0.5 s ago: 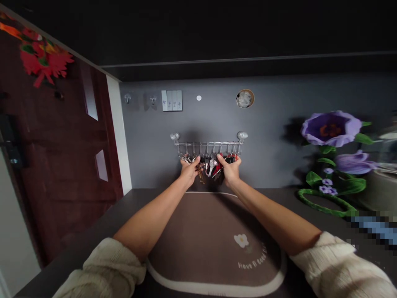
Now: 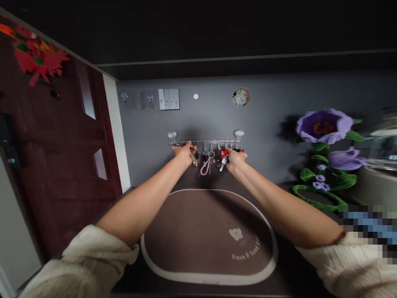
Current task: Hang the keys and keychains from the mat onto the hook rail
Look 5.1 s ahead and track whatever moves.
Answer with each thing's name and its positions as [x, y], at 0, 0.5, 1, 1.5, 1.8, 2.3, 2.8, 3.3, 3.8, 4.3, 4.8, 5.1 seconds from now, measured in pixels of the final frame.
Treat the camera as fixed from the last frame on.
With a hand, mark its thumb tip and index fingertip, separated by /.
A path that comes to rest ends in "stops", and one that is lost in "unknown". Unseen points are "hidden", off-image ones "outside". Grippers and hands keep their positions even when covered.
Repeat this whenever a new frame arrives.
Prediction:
small silver keys on a ring: [177, 145] [178, 141] [175, 166] [172, 190] [171, 206] [171, 206] [171, 206] [171, 206] [171, 206] [171, 206] [173, 200] [174, 199]
keychain with brown strap: [194, 158] [192, 159] [169, 220] stops
black-headed keys: [198, 159] [198, 159] [198, 159] [197, 158] [198, 152] [192, 197] [185, 210] stops
keychain with pink loop: [206, 166] [206, 166] [206, 166] [205, 167] [206, 156] [208, 208] [204, 216] stops
bunch of red and black keychains: [226, 157] [233, 142] [240, 222] [234, 219] stops
left hand: [191, 141]/[183, 143] [196, 141]/[192, 142] [189, 208]/[182, 202] [204, 160]/[201, 160] [204, 149]/[202, 150] [193, 197]/[190, 202] [171, 166]/[165, 189] [174, 170]/[170, 185] [175, 187]/[176, 187] [174, 192]/[175, 193] [177, 190]/[178, 191] [178, 189]/[179, 190]
right hand: [226, 147]/[237, 149] [232, 131]/[237, 130] [227, 208]/[234, 199] [203, 158]/[212, 155] [206, 150]/[208, 151] [196, 194]/[201, 197] [214, 166]/[220, 188] [207, 168]/[210, 186] [187, 192]/[186, 193] [182, 196]/[182, 197] [184, 194]/[184, 195] [183, 189]/[183, 191]

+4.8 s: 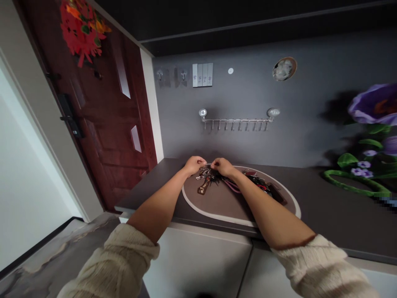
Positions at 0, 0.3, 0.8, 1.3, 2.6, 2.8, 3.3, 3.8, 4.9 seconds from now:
small silver keys on a ring: [203, 171] [205, 170] [207, 164] [207, 157] [205, 139] stops
silver key on a ring: hidden hidden hidden [200, 175] [200, 175] [200, 175] [200, 175] [200, 175] [204, 167]
left hand: [207, 163]/[207, 164] [208, 162]/[208, 164] [208, 157]/[208, 159] [207, 152]/[207, 153] [199, 152]/[200, 154] [199, 153]/[201, 154] [201, 160]/[202, 161] [204, 170]/[202, 172] [205, 160]/[204, 162]
right hand: [212, 168]/[212, 168] [212, 163]/[212, 165] [210, 157]/[212, 158] [210, 152]/[211, 154] [208, 134]/[207, 133] [208, 135]/[207, 134] [210, 150]/[209, 149] [211, 170]/[209, 171] [208, 167]/[208, 165]

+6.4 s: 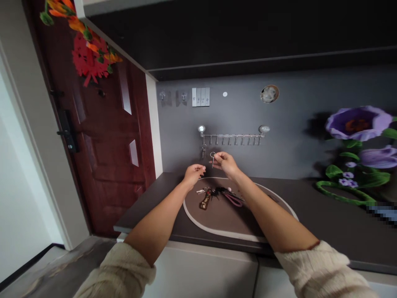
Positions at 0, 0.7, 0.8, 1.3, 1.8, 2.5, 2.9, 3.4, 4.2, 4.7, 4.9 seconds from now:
silver key on a ring: [213, 159] [210, 147] [210, 147] [210, 150] stops
keychain with brown strap: [205, 200] [205, 200] [205, 200] [205, 200] [205, 200] [205, 200] [205, 200] [205, 200] [209, 191] [212, 186] [213, 184]
left hand: [206, 167]/[205, 169] [206, 168]/[206, 170] [206, 167]/[205, 169] [205, 166]/[204, 168] [202, 168]/[202, 169] [206, 183]/[207, 182] [206, 186]/[207, 185] [206, 185]/[207, 184] [209, 177]/[207, 178] [207, 170]/[206, 170] [207, 168]/[206, 168]
right hand: [215, 156]/[216, 157] [213, 142]/[212, 143] [213, 143]/[211, 144] [212, 146]/[211, 147] [212, 149]/[212, 150] [212, 183]/[214, 184] [209, 187]/[213, 189] [209, 185]/[211, 187] [210, 172]/[210, 175] [210, 170]/[210, 172] [211, 169]/[210, 169]

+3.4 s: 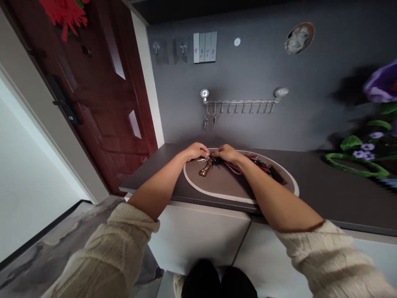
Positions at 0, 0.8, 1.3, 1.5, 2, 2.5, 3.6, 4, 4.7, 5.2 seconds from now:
keychain with brown strap: [205, 168] [211, 159] [214, 154] [215, 153] [218, 145] [227, 135] [223, 131] stops
left hand: [209, 155]/[210, 154] [212, 147]/[210, 148] [210, 140]/[209, 140] [210, 138]/[209, 138] [211, 133]/[210, 133] [210, 135]/[209, 136] [211, 140]/[210, 140] [213, 143]/[212, 143] [212, 156]/[213, 153] [211, 156]/[213, 154]
right hand: [212, 155]/[214, 157] [213, 142]/[213, 145] [213, 140]/[213, 142] [214, 138]/[214, 139] [217, 132]/[217, 134] [227, 120]/[228, 122] [225, 118]/[225, 118] [225, 121]/[226, 123] [220, 159]/[218, 157] [218, 159]/[217, 160]

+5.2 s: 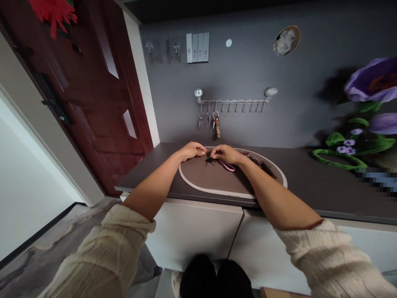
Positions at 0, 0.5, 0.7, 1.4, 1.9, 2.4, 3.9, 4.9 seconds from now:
black-headed keys: [209, 158] [210, 155] [210, 152] [212, 145] [225, 134] [229, 117] hidden [222, 118]
left hand: [206, 154]/[207, 151] [209, 150]/[208, 151] [211, 149]/[210, 149] [212, 141]/[210, 140] [224, 132]/[223, 132] [216, 138]/[215, 139] [212, 138]/[212, 139] [211, 156]/[212, 152]
right hand: [212, 157]/[211, 157] [212, 151]/[213, 153] [212, 147]/[212, 149] [215, 141]/[214, 142] [226, 131]/[225, 133] [230, 112]/[231, 115] unknown

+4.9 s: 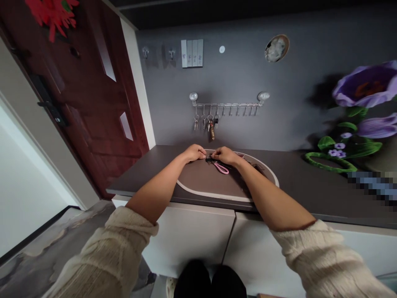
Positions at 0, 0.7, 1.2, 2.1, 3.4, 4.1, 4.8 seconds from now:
black-headed keys: [210, 160] [210, 157] [212, 149] [220, 138] [225, 121] stops
left hand: [206, 158]/[207, 155] [209, 155]/[210, 153] [212, 145]/[212, 145] [213, 144]/[213, 144] [213, 146]/[213, 147] [212, 145]/[211, 146] [214, 157]/[214, 155]
right hand: [213, 159]/[213, 159] [211, 152]/[212, 152] [214, 144]/[214, 144] [222, 134]/[222, 136] [227, 116]/[225, 119] [226, 124]/[225, 124] [222, 163]/[217, 160]

